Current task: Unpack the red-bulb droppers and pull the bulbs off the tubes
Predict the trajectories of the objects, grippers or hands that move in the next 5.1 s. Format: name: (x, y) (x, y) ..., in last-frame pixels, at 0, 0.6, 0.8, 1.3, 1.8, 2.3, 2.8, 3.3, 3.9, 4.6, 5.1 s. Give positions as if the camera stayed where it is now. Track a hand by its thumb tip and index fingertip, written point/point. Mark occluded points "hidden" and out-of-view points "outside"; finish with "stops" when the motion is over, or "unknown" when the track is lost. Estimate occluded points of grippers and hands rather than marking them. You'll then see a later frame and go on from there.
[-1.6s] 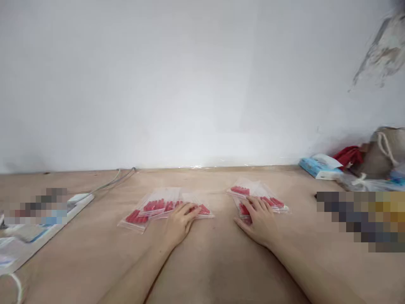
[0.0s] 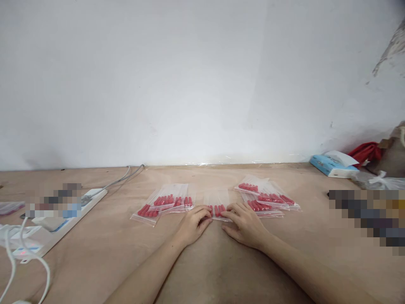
clear zip bag of droppers: (217, 205) (217, 206) (217, 205) (218, 204) (218, 203) (219, 203) (216, 209) (217, 213) (218, 218) (218, 219) (214, 214)
bunch of red-bulb droppers: hidden hidden hidden hidden hidden hidden hidden hidden hidden (223, 214) (233, 207)
left hand: (211, 219)/(213, 221) (210, 219)/(213, 222) (211, 218)/(213, 220) (213, 218)/(213, 221) (213, 220)/(220, 218) (215, 218)/(219, 220) (219, 230)/(221, 208) (217, 227)/(218, 209) (213, 223)/(216, 211) (211, 220)/(216, 212) (207, 218)/(210, 212)
right hand: (226, 225)/(222, 216) (224, 219)/(221, 222) (225, 219)/(222, 221) (221, 218)/(221, 219) (221, 215)/(221, 218) (223, 210)/(223, 216) (233, 209)/(228, 211) (238, 208)/(235, 207) (228, 232)/(231, 219) (233, 219)/(232, 213) (238, 208)/(240, 203)

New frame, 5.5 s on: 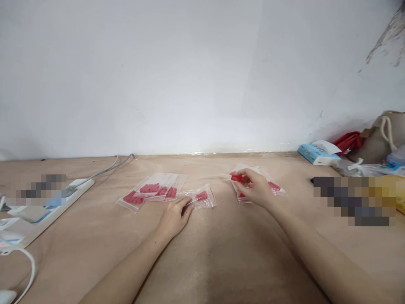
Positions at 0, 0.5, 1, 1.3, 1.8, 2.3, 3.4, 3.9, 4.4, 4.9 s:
clear zip bag of droppers: (199, 198) (198, 199) (198, 198) (200, 201) (204, 209) (203, 206) (198, 211) (192, 207) (139, 192) (139, 192)
bunch of red-bulb droppers: (232, 177) (223, 190) (220, 191) stops
bunch of red-bulb droppers: hidden hidden hidden hidden (210, 209) (224, 194) (224, 190) hidden hidden hidden
left hand: (192, 206)/(194, 199) (193, 205)/(194, 200) (193, 205)/(194, 199) (194, 207)/(197, 199) (198, 217)/(204, 203) (199, 219)/(199, 201) (193, 203)/(193, 198) (189, 198)/(186, 190) (141, 183)/(140, 180) (164, 190)/(164, 195)
right hand: (237, 182)/(236, 177) (229, 200)/(220, 198) (227, 201)/(228, 195) (225, 197)/(225, 198) (216, 213)/(221, 206) (232, 193)/(232, 188) (222, 200)/(215, 196) (223, 201)/(219, 197) (223, 200)/(220, 198) (225, 201)/(221, 200)

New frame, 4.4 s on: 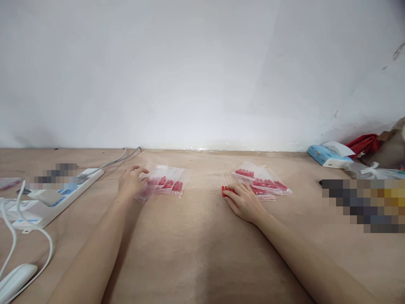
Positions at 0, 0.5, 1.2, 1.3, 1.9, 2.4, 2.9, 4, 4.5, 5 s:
clear zip bag of droppers: (177, 182) (176, 182) (197, 183) (198, 183) (201, 187) (201, 188) (201, 189) (205, 199) (206, 208) (207, 208)
left hand: (148, 175)/(146, 172) (170, 183)/(169, 188) (195, 197)/(198, 197) (198, 196)/(201, 198) (206, 201)/(206, 203) (209, 199)/(212, 200) (204, 194)/(206, 198) (203, 201)/(208, 187) (207, 206)/(207, 198) (205, 202)/(207, 196)
right hand: (228, 196)/(224, 194) (230, 197)/(226, 196) (229, 198)/(225, 197) (229, 199)/(225, 199) (217, 197)/(215, 198) (215, 198)/(215, 201) (212, 203)/(210, 204) (221, 199)/(220, 198) (216, 208)/(216, 202) (215, 205)/(214, 201)

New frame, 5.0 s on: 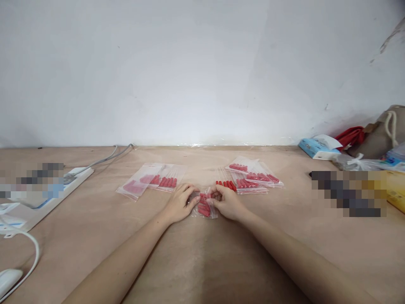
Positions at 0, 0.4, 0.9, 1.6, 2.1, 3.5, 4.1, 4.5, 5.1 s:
clear zip bag of droppers: (139, 182) (139, 182) (139, 182) (139, 182) (139, 182) (139, 182) (139, 182) (139, 182) (201, 210)
bunch of red-bulb droppers: (203, 198) (227, 176) (226, 175) (224, 179) stops
red-bulb dropper: hidden hidden hidden hidden (202, 203) (223, 166) (209, 179) stops
right hand: (208, 200)/(208, 196) (237, 170)/(236, 168) (233, 180)/(225, 176) (221, 193)/(221, 195) (213, 207)/(203, 204) (232, 168)/(229, 165) (210, 186)/(209, 185) (211, 186)/(211, 186) (206, 220)/(210, 217)

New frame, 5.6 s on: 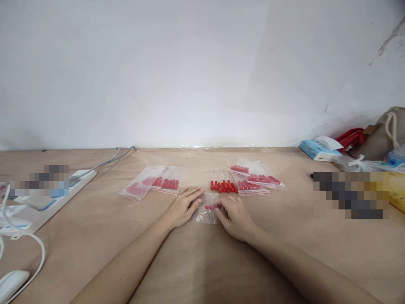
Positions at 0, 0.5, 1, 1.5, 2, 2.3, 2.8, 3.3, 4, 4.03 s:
clear zip bag of droppers: (202, 209) (202, 208) (204, 208) (204, 210) (203, 214) (204, 214) (201, 215) (156, 178) (152, 176) (152, 176)
clear zip bag of droppers: (202, 209) (202, 208) (204, 208) (204, 210) (203, 214) (204, 214) (201, 215) (156, 178) (152, 176) (152, 176)
red-bulb dropper: (208, 207) (237, 171) (216, 182) stops
left hand: (201, 201)/(206, 190) (202, 204)/(205, 193) (203, 206)/(206, 193) (205, 221)/(206, 195) (204, 225)/(207, 196) (204, 223)/(207, 196) (203, 213)/(199, 204) (156, 175)/(147, 173) (170, 186)/(172, 188) (172, 186)/(173, 188)
right hand: (217, 210)/(215, 211) (248, 169)/(246, 168) (222, 188)/(217, 186) (223, 205)/(217, 207) (221, 206)/(218, 199) (223, 199)/(222, 202) (225, 197)/(222, 198) (230, 198)/(226, 198) (241, 186)/(238, 181) (241, 185)/(238, 178)

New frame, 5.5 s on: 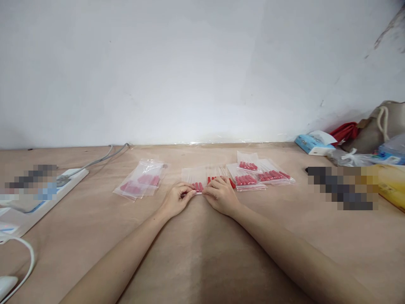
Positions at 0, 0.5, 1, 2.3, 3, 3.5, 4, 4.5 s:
left hand: (196, 192)/(196, 195) (197, 197)/(197, 195) (193, 194)/(196, 191) (196, 194)/(197, 193) (198, 192)/(197, 194) (201, 192)/(199, 195) (202, 196)/(199, 202) (205, 197)/(199, 201)
right hand: (205, 192)/(203, 194) (206, 195)/(205, 197) (208, 195)/(204, 190) (206, 191)/(205, 193) (206, 191)/(205, 194) (207, 190)/(204, 189) (209, 191)/(206, 185) (207, 194)/(207, 196)

